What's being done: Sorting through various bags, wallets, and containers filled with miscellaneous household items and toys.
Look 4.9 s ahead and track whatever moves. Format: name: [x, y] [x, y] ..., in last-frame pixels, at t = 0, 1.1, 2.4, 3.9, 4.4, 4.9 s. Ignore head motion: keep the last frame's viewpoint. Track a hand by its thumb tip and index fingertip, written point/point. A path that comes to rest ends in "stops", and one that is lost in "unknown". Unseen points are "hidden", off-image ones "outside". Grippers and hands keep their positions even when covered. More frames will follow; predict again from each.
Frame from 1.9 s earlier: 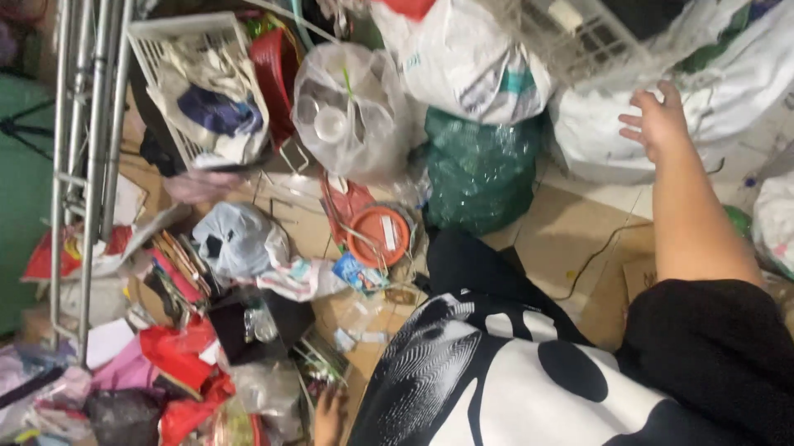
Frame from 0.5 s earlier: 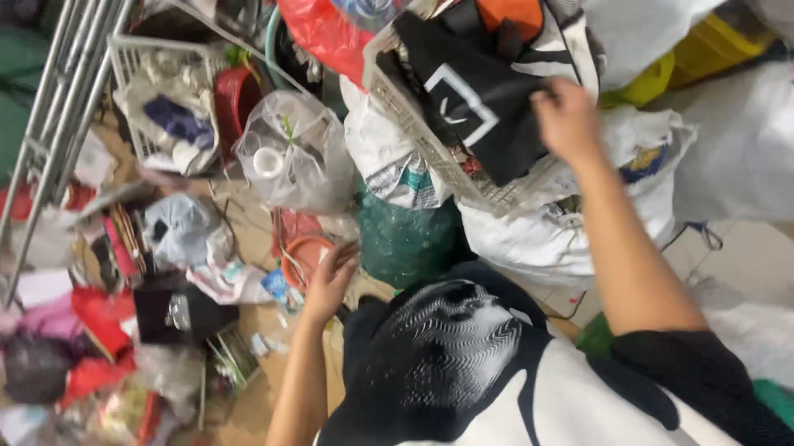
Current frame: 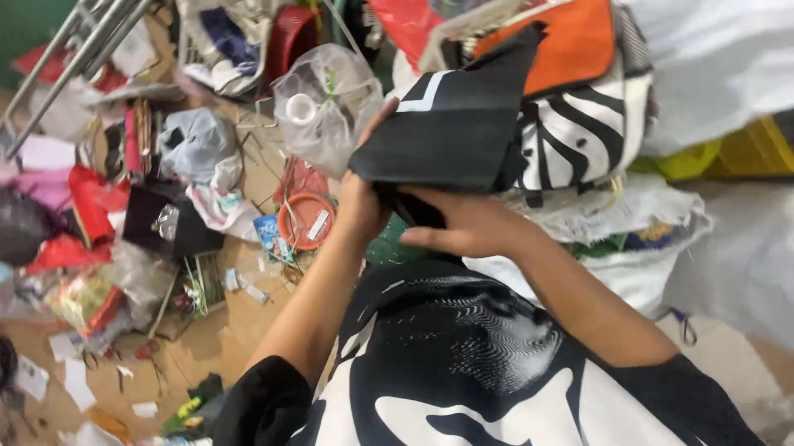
black tote bag with white logo: [449, 124] [257, 168] [207, 119] [264, 149] [178, 134] [218, 170]
left hand: [379, 144]/[393, 108] [212, 227]/[201, 205] [184, 189]/[193, 188] [188, 207]/[187, 212] [93, 231]/[101, 234] [173, 242]/[169, 227]
right hand: [420, 231]/[412, 174] [235, 193]/[241, 194] [208, 167]/[216, 165] [267, 131]/[268, 124] [224, 93]/[214, 83] [203, 155]/[187, 151]

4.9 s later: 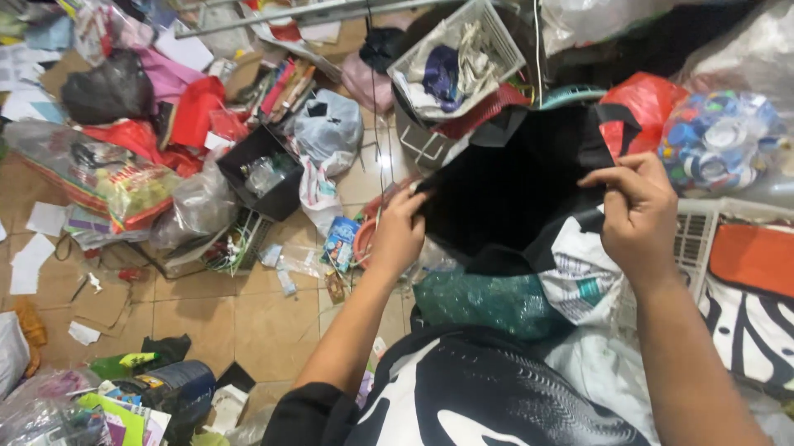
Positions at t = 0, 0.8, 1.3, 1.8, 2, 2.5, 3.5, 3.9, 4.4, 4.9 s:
black tote bag with white logo: [515, 186] [534, 162] [557, 180] [537, 183] [510, 218] [577, 264] [721, 291] [745, 319] [757, 301] [760, 320]
left hand: [422, 219]/[430, 204] [445, 199]/[428, 131] [428, 209]/[405, 138] [447, 214]/[444, 155] [486, 244]/[487, 221] [510, 269]/[515, 259] [628, 302]/[609, 271] [620, 298]/[609, 287] [719, 349]/[698, 316] [705, 348]/[696, 347]
right hand: [611, 185]/[601, 174] [623, 197]/[643, 121] [636, 207]/[681, 149] [603, 232]/[625, 166] [497, 275]/[506, 224] [568, 331]/[556, 294] [745, 335]/[781, 302] outside [707, 398]/[710, 344] [777, 353]/outside

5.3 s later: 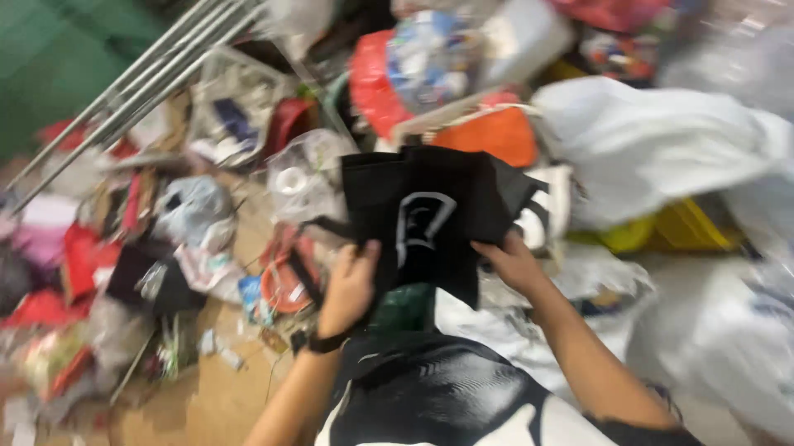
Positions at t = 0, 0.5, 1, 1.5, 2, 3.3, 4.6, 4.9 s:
black tote bag with white logo: [434, 217] [318, 217] [260, 214] [317, 165] [353, 153] [249, 203] [422, 148] [523, 172]
left hand: [376, 252]/[376, 253] [317, 248]/[320, 235] [232, 230]/[242, 217] [251, 237]/[274, 230] [284, 193]/[289, 183] [186, 257]/[191, 246] [319, 123]/[326, 98] [415, 169]/[428, 137]
right hand: [475, 249]/[473, 244] [314, 245]/[297, 238] [234, 186]/[239, 176] [298, 159]/[305, 137] [350, 180]/[350, 161] [304, 161]/[295, 139] [468, 168]/[484, 150] [614, 161]/[632, 145]

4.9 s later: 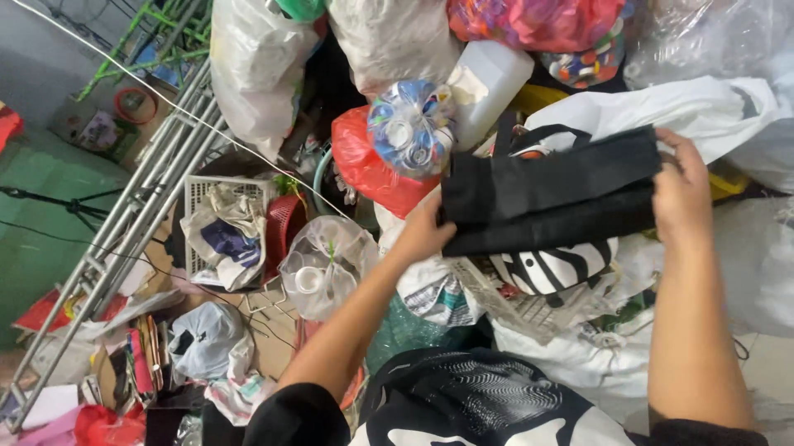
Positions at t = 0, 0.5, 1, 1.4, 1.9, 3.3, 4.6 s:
black tote bag with white logo: [552, 192] [501, 147] [442, 93] stops
zebra-print backpack with orange flap: [552, 242] [552, 242] [550, 212] [555, 217] [539, 178] [131, 387] [79, 392]
left hand: [450, 227]/[451, 193] [403, 170]/[393, 148] [501, 202]/[494, 161] [507, 179]/[502, 169] [501, 173]/[473, 118] [250, 344]/[241, 312] [104, 225]/[140, 236]
right hand: [648, 158]/[654, 138] [582, 117]/[595, 86] [575, 218]/[575, 220] [591, 275]/[637, 260] [581, 214]/[613, 191] [183, 241]/[184, 216] [172, 330]/[183, 282]

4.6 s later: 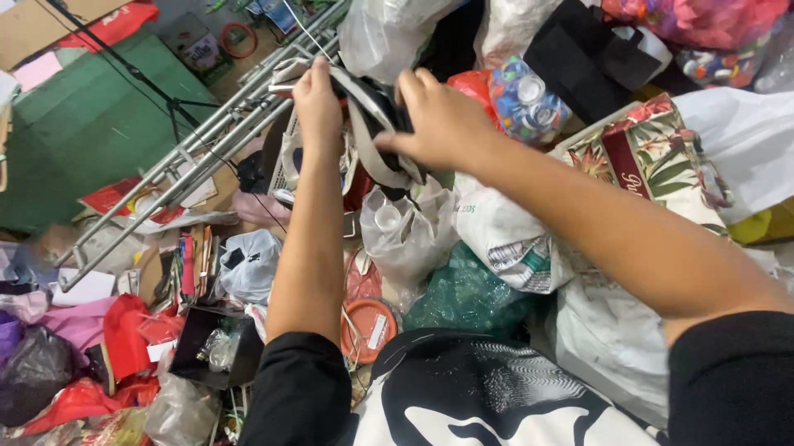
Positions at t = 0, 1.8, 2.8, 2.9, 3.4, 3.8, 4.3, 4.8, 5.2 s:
zebra-print backpack with orange flap: [366, 124] [353, 99] [301, 108] [313, 125] [410, 136] [460, 109] [568, 28] stops
floral handbag with maroon stripe: [639, 167] [639, 167] [639, 167] [639, 167] [639, 167] [639, 167] [596, 190] [608, 188] [701, 20]
off-white plastic basket: [583, 161] [583, 161] [583, 161] [583, 161] [583, 161] [583, 161] [583, 161] [634, 197] [677, 198]
left hand: [313, 59]/[331, 82] [313, 135]/[300, 124] [283, 205]/[302, 158] [285, 220]/[275, 173] [361, 208]/[325, 177] [396, 173]/[359, 151] [533, 194]/[531, 168] [556, 203]/[549, 179] [571, 131]/[557, 132]
right hand: [377, 145]/[398, 106] [422, 22]/[428, 26] [349, 107]/[346, 83] [358, 109]/[351, 88] [451, 132]/[469, 80] [495, 81]/[504, 51] [628, 112]/[644, 108] [643, 155]/[660, 133] outside

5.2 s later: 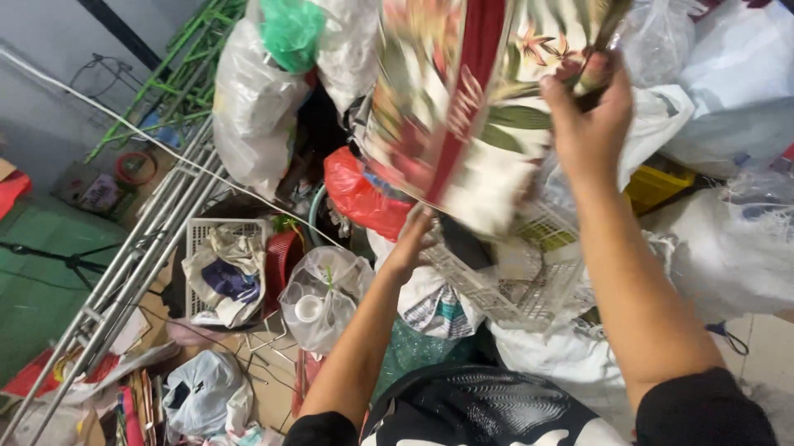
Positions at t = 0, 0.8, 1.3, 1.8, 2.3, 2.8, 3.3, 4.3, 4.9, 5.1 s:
floral handbag with maroon stripe: [478, 105] [254, 186] [254, 178] [225, 194] [183, 232] [104, 264] [103, 290] [168, 273] [211, 280] [268, 300]
off-white plastic basket: [509, 273] [470, 244] stops
left hand: [424, 211]/[424, 205] [167, 245]/[202, 225] [216, 260]/[181, 255] [127, 313]/[90, 322] [164, 300]/[83, 292] [87, 307]/[91, 281] [98, 296]/[101, 273] [261, 322]/[246, 321] [244, 300]/[238, 302] [241, 286]/[236, 295]
right hand: [533, 87]/[557, 80] [332, 201]/[361, 140] [324, 221]/[364, 166] [307, 240]/[316, 217] [289, 261]/[294, 231] [228, 261]/[245, 207] [178, 324]/[152, 292] [222, 232]/[240, 236] [230, 252]/[250, 244] [259, 270]/[271, 259]

